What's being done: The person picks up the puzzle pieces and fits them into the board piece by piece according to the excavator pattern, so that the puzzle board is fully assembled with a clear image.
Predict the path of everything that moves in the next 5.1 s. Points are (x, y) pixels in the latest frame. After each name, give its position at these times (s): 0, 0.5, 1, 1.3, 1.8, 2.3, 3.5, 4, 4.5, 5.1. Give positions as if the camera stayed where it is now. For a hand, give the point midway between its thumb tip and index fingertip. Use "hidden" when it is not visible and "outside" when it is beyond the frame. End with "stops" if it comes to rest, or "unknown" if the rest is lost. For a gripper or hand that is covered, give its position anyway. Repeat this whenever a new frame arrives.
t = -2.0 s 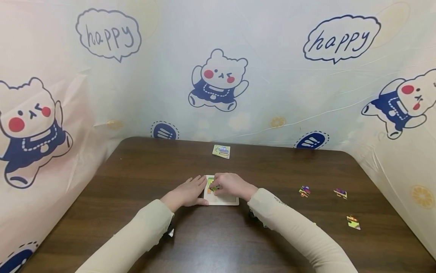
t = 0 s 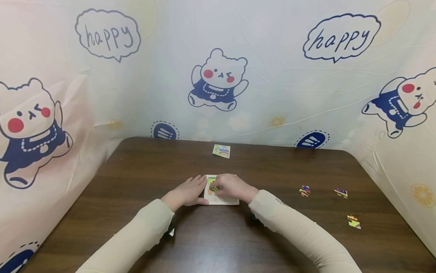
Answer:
purple and orange puzzle piece with tabs: (305, 190) (305, 190) (305, 190) (305, 190) (305, 190) (305, 190) (295, 182) (264, 176) (235, 181) (223, 188)
right hand: (206, 192) (204, 192) (204, 191) (213, 184) (255, 173) (293, 184) (291, 185) (261, 179) (231, 183) (215, 191)

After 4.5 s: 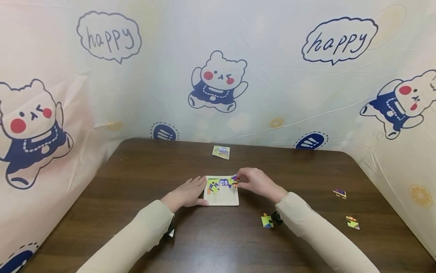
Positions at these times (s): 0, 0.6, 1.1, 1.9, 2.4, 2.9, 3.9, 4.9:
purple and orange puzzle piece with tabs: (235, 181) (222, 189) stops
purple striped puzzle piece with excavator body: (340, 194) (340, 194) (340, 194) (340, 194) (340, 194) (340, 194) (340, 194) (333, 187)
right hand: (231, 184) (215, 192) (215, 193) (229, 182) (260, 174) (300, 179) (339, 197) (333, 191)

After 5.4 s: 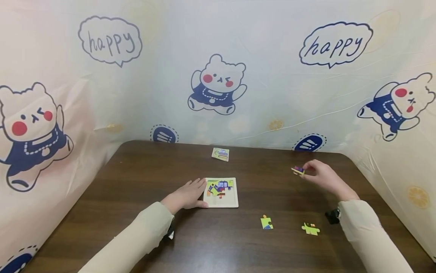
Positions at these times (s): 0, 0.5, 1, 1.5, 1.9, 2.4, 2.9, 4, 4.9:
purple striped puzzle piece with excavator body: (298, 171) (261, 169) (236, 181) (228, 190) stops
right hand: (297, 174) (260, 172) (236, 183) (226, 192) (225, 192) (223, 194) (223, 195) (260, 220) (264, 223)

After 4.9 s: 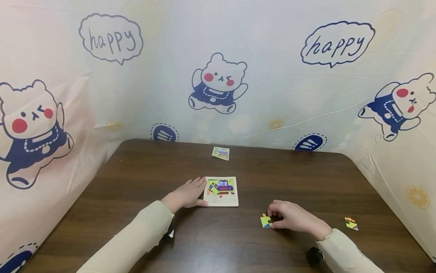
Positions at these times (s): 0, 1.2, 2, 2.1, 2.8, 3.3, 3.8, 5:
green puzzle piece with blue triangle: (266, 221) (219, 198) (213, 198) stops
right hand: (264, 223) (218, 200) (211, 200) (209, 199) (207, 200) (206, 200) (207, 200) (282, 215)

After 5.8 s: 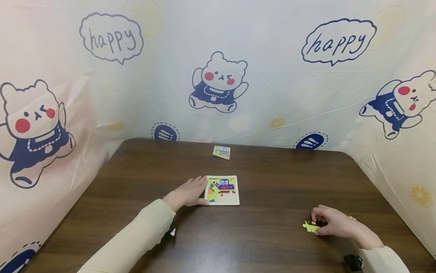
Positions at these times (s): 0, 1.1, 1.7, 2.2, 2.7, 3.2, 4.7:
lime green puzzle piece with side tabs: (311, 226) (269, 203) (237, 197) (223, 197) stops
right hand: (308, 229) (265, 206) (233, 199) (222, 198) (218, 200) (215, 200) (250, 190)

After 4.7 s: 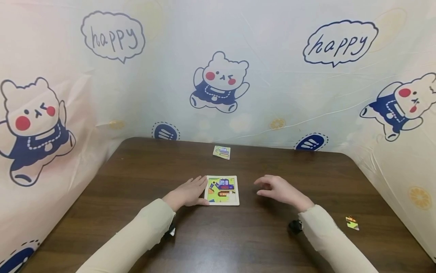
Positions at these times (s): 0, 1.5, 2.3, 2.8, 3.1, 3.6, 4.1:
green puzzle piece with orange track end: (352, 223) (351, 221) (352, 223) (338, 206) (316, 189) (275, 180) (246, 190)
right hand: (250, 190) (347, 224) (350, 227) (333, 210) (312, 193) (271, 182) (242, 192)

